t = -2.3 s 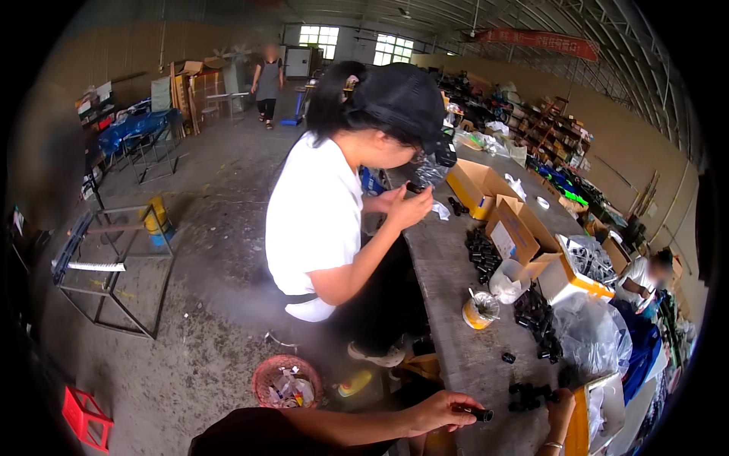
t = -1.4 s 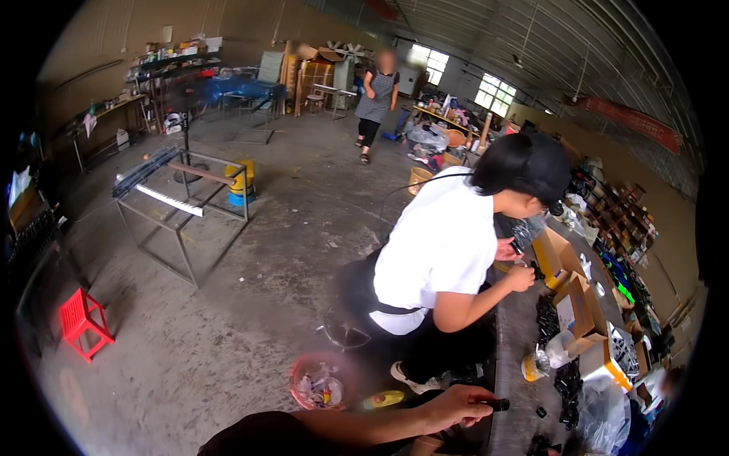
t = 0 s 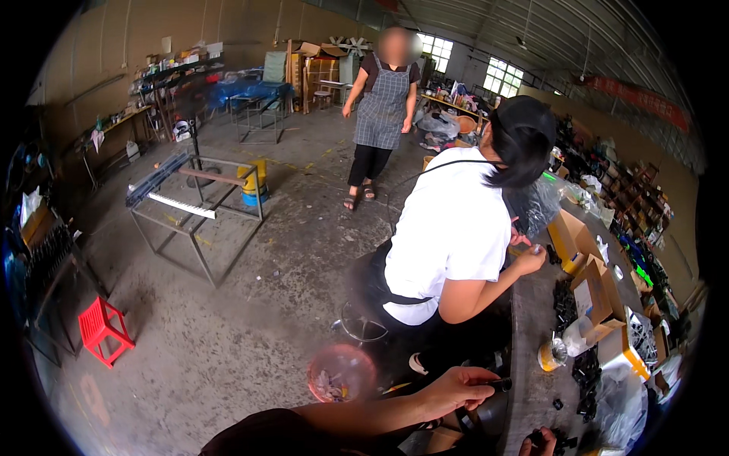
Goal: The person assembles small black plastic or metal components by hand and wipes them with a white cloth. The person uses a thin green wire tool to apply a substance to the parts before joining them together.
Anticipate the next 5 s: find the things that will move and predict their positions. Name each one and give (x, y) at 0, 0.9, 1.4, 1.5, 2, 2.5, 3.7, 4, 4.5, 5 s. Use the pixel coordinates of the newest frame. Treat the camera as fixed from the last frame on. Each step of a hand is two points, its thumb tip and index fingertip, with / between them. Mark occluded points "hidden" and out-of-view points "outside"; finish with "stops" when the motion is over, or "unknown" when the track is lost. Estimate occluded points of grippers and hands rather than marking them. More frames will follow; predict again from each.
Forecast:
black cylindrical part with metal tip: (498, 385) (506, 402) (517, 424) (520, 430) (530, 451) (529, 444) stops
small black end cap: (536, 439) outside outside outside outside outside outside outside outside outside
left hand: (492, 390)/(500, 382) (501, 407)/(508, 399) (510, 428)/(518, 422) (515, 432)/(522, 429) (526, 452)/(531, 451) (525, 445)/(529, 444) (511, 441)/(520, 438) stops
right hand: (528, 443)/(543, 432) outside/(533, 452) outside outside outside outside outside outside outside outside

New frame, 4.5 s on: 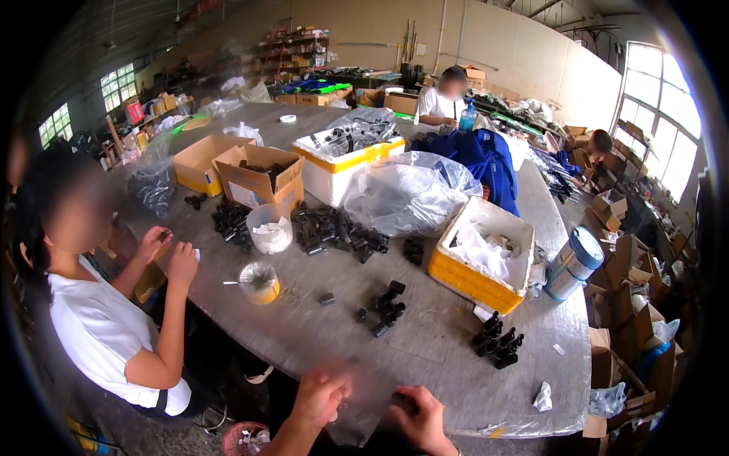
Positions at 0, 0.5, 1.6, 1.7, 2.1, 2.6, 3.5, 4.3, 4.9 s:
black cylindrical part with metal tip: (348, 367) (351, 364) (350, 370) (351, 369) (345, 363) (345, 376) (366, 378) (374, 384) (378, 388)
small black end cap: (402, 401) (404, 399) (402, 402) (401, 401) (407, 389) (383, 376) (398, 380) (396, 388) (399, 391)
left hand: (343, 375)/(345, 363) (343, 377)/(345, 362) (342, 382)/(347, 369) (343, 382)/(348, 369) (342, 377)/(342, 360) (343, 388)/(328, 369) (362, 389)/(342, 358) (369, 391)/(360, 373) (377, 399)/(363, 371)
right hand: (393, 408)/(400, 393) (394, 407)/(401, 394) (393, 408)/(401, 392) (392, 409)/(400, 392) (399, 399)/(408, 381) (377, 389)/(386, 367) (394, 393)/(398, 369) (393, 397)/(401, 384) (403, 397)/(401, 382)

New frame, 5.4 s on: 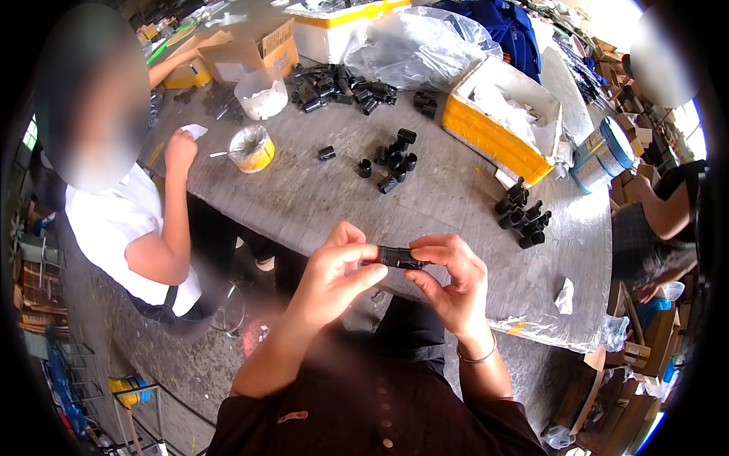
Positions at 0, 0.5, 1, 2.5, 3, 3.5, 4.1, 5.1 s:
black cylindrical part with metal tip: (388, 256) (390, 255) (395, 251) (391, 257) (395, 261) (397, 264) (403, 262) hidden
left hand: (383, 271)/(378, 256) (385, 264)/(377, 255) (389, 254)/(385, 252) (386, 264)/(375, 264) (385, 262)/(380, 270) (389, 266)/(383, 269) stops
right hand: (408, 275)/(419, 251) (417, 261)/(408, 251) (413, 269)/(424, 251) (414, 272)/(418, 253) (411, 284)/(419, 258) (412, 289)/(424, 257) (417, 290)/(431, 259) (411, 281)/(424, 253)

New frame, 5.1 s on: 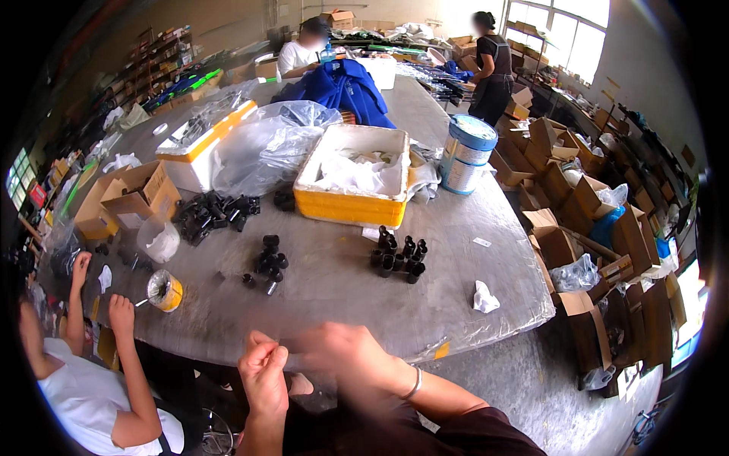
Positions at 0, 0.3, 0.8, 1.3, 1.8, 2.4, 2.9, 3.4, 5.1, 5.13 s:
left hand: (288, 350)/(285, 352) (284, 348)/(282, 347) (280, 344)/(276, 341) stops
right hand: (308, 358)/(307, 333) (305, 355)/(305, 333) (299, 348)/(300, 326) (303, 338)/(293, 324) (303, 342)/(300, 322) (305, 346)/(306, 330) (305, 345)/(302, 327) (302, 346)/(302, 335) (292, 356)/(293, 328) (292, 356)/(294, 328)

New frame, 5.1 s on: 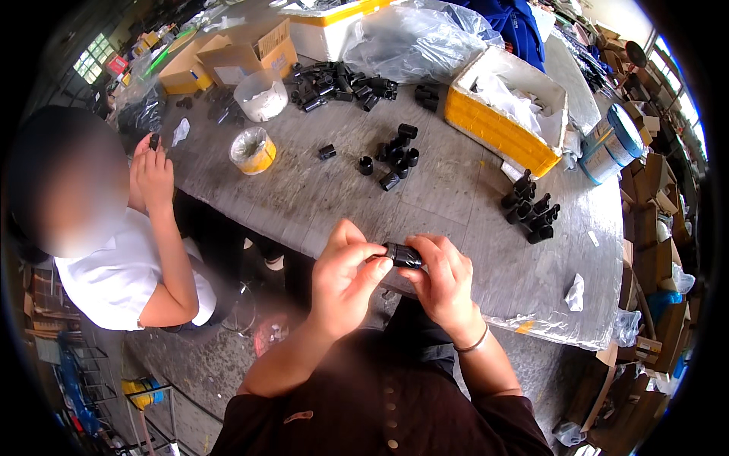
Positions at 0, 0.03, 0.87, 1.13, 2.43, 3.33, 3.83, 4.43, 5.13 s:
black cylindrical part with metal tip: (396, 254) (398, 255) (396, 248) (402, 248) hidden hidden hidden (397, 210) (405, 233)
small black end cap: (417, 260) (417, 260) (412, 251) hidden hidden hidden hidden (415, 215) (424, 237)
left hand: (388, 262)/(383, 251) (389, 263)/(383, 253) (390, 264)/(386, 244) (401, 259)/(398, 248) (417, 274)/(411, 266) (417, 277)/(408, 274) (408, 276)/(399, 279) (373, 209)/(396, 195) (385, 249)/(405, 238)
right hand: (396, 272)/(413, 240) (396, 272)/(414, 241) (419, 243)/(400, 266) (407, 258)/(425, 228) (361, 273)/(370, 258) (364, 286)/(374, 268) (365, 285)/(377, 272) (426, 263)/(447, 225) (432, 228)/(416, 242)

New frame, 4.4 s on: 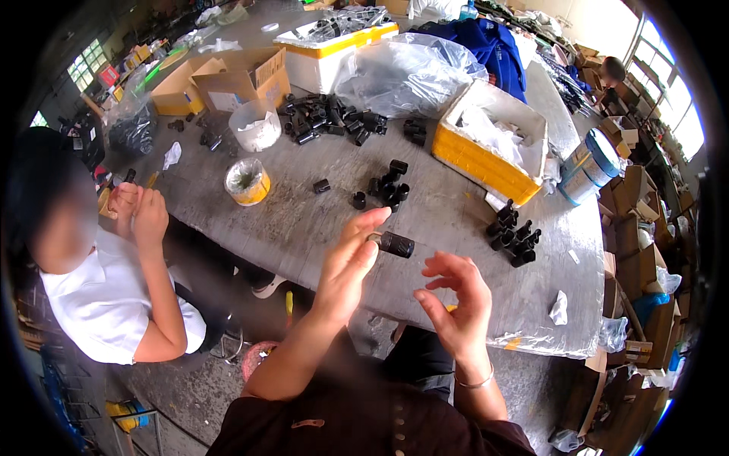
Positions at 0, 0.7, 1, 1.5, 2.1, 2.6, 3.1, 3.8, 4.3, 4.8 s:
black cylindrical part with metal tip: (393, 244) (399, 265) (402, 267) (415, 272) (414, 264) (430, 307) (426, 285) (395, 292) (408, 333) (419, 347)
small black end cap: (409, 249) (416, 267) (421, 270) (428, 276) (437, 297) (446, 317) (440, 276) hidden hidden (432, 353)
small white cloth: (558, 308) (558, 308) (558, 308) (558, 308) (431, 273) (422, 327) (419, 311) (400, 282) (402, 328) (406, 352)
left hand: (371, 244)/(391, 230) (383, 280)/(400, 269) (385, 278)/(397, 258) (401, 272)/(415, 261) (410, 272)/(421, 270) (414, 308)/(426, 296) (405, 302)/(416, 291) (386, 296)/(395, 300) (398, 336)/(404, 332) (403, 345)/(416, 341)
right hand: (420, 291)/(438, 256) (424, 259)/(409, 272) (430, 255)/(411, 285) (563, 317)/(569, 315) (448, 295)/(450, 285) (437, 286)/(424, 292) (437, 300)/(420, 290) (404, 310)/(402, 287) (415, 317)/(391, 323) (413, 323)/(398, 336)

